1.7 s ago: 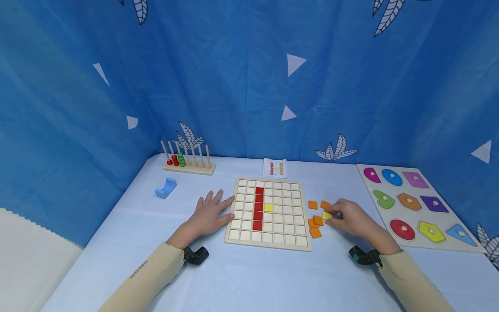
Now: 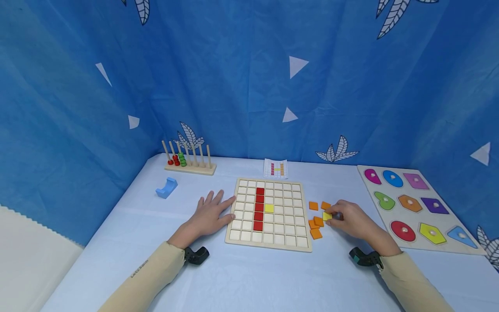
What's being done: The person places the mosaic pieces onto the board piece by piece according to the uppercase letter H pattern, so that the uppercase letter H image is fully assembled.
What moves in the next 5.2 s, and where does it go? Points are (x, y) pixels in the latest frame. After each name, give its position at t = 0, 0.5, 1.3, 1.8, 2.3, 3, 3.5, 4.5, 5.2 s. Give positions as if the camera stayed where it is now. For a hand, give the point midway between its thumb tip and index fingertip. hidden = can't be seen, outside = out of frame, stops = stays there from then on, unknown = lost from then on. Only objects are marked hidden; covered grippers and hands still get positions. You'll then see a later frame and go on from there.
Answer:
yellow mosaic tile: (327, 217) (326, 215) (305, 206) (289, 206) (281, 207) stops
right hand: (326, 222) (325, 219) (305, 210) (288, 209) (280, 211) stops

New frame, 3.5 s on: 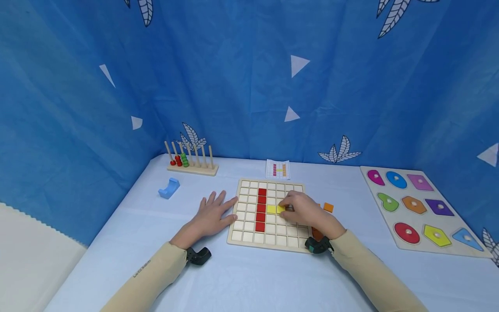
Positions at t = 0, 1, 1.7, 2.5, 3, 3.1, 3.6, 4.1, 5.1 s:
right hand: (280, 213) (280, 213) (280, 213) (286, 213) (302, 212) (305, 212) (320, 212) (325, 211) (328, 209)

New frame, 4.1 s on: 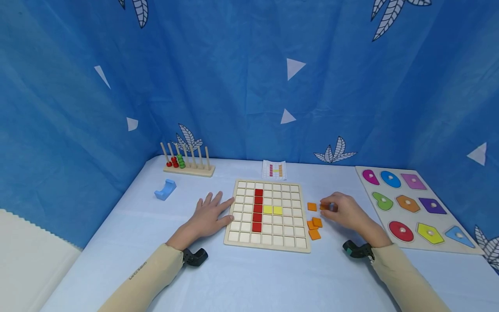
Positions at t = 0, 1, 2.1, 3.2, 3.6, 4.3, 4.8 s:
orange mosaic tile: (324, 206) (324, 206) (320, 203) (290, 194) stops
right hand: (321, 210) (324, 209) (320, 205) (290, 196) (286, 196) (285, 197) (296, 200)

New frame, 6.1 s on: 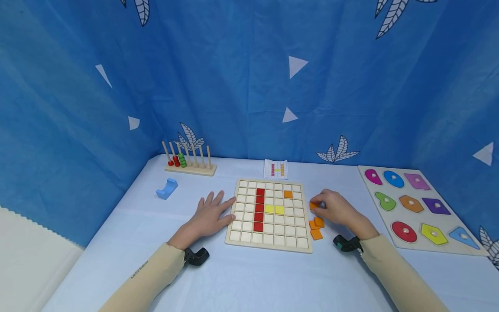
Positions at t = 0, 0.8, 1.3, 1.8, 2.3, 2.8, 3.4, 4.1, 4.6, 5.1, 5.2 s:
orange mosaic tile: (313, 205) (314, 206) (314, 206) (310, 202) (294, 200) (289, 201) stops
right hand: (312, 209) (312, 209) (312, 210) (308, 205) (293, 202) (287, 203) (287, 203) (297, 208) (311, 216) (317, 223) (317, 223)

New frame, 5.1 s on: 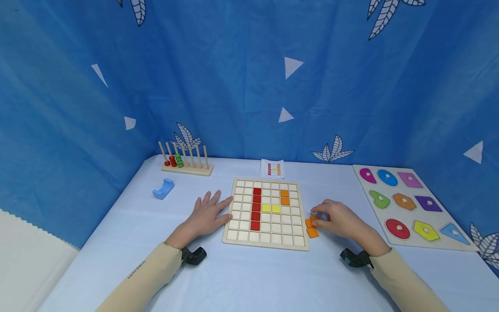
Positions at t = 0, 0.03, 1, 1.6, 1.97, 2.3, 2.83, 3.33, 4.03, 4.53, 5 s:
orange mosaic tile: (314, 220) (314, 220) (314, 219) (315, 217) (315, 216) (306, 212) (288, 206) stops
right hand: (313, 221) (313, 221) (313, 224) (314, 222) (313, 221) (304, 216) (286, 211) (284, 212) (284, 212) (291, 211) (307, 216)

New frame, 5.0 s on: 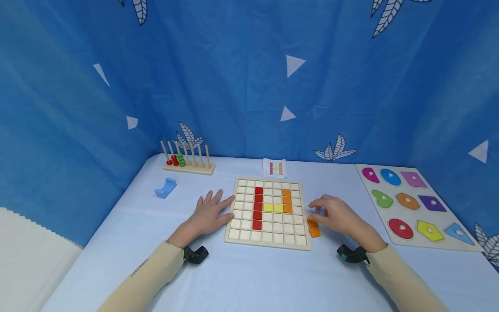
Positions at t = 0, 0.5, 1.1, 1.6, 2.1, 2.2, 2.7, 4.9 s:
orange mosaic tile: (312, 224) (312, 224) (311, 222) (311, 221) (311, 220) (312, 219) (313, 217) (311, 211)

